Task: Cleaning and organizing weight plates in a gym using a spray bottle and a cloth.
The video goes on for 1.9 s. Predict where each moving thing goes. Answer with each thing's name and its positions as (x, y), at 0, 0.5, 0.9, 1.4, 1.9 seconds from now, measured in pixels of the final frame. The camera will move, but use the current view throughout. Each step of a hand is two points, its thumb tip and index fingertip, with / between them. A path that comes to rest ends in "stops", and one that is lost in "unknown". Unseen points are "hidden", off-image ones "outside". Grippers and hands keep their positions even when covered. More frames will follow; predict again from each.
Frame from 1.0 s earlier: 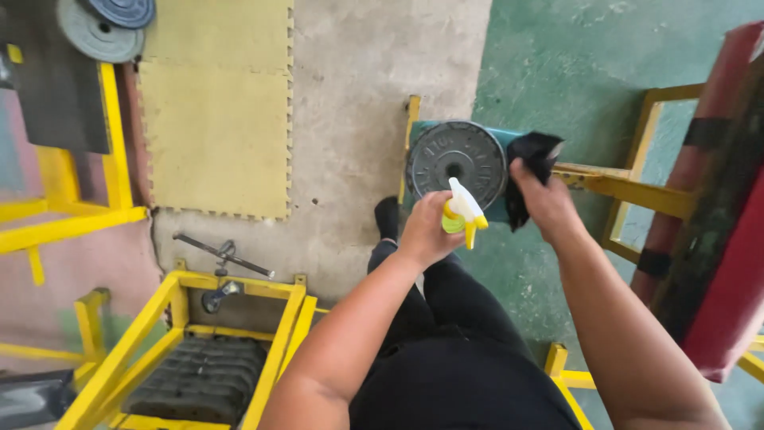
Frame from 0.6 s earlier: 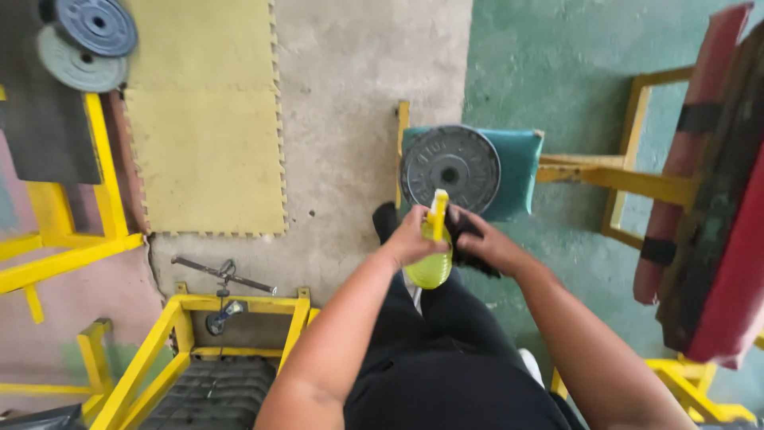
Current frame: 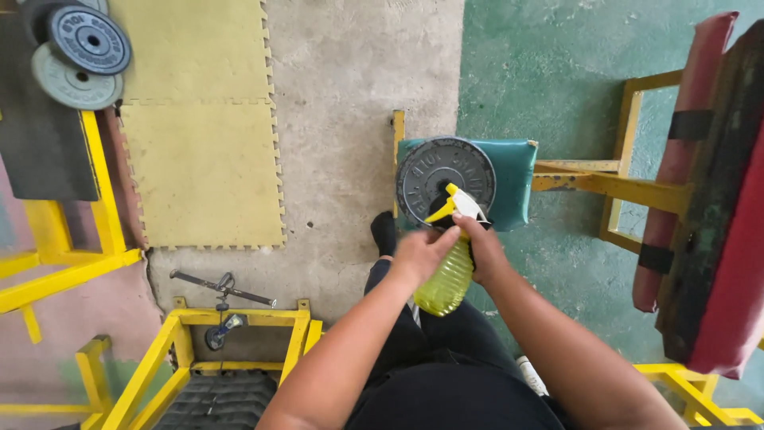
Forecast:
yellow spray bottle with white trigger head: (449, 260) (441, 234) (433, 230) (476, 245) (570, 202)
black cloth: (480, 227) (462, 221) (452, 211) (491, 266) (601, 225)
left hand: (457, 234)/(450, 241) (447, 246)/(437, 220) (439, 242)/(428, 217) (466, 283)/(466, 228) (571, 233)/(550, 206)
right hand: (458, 216)/(452, 216) (449, 191)/(449, 196) (436, 186)/(438, 193) (499, 252)/(497, 229) (577, 219)/(597, 210)

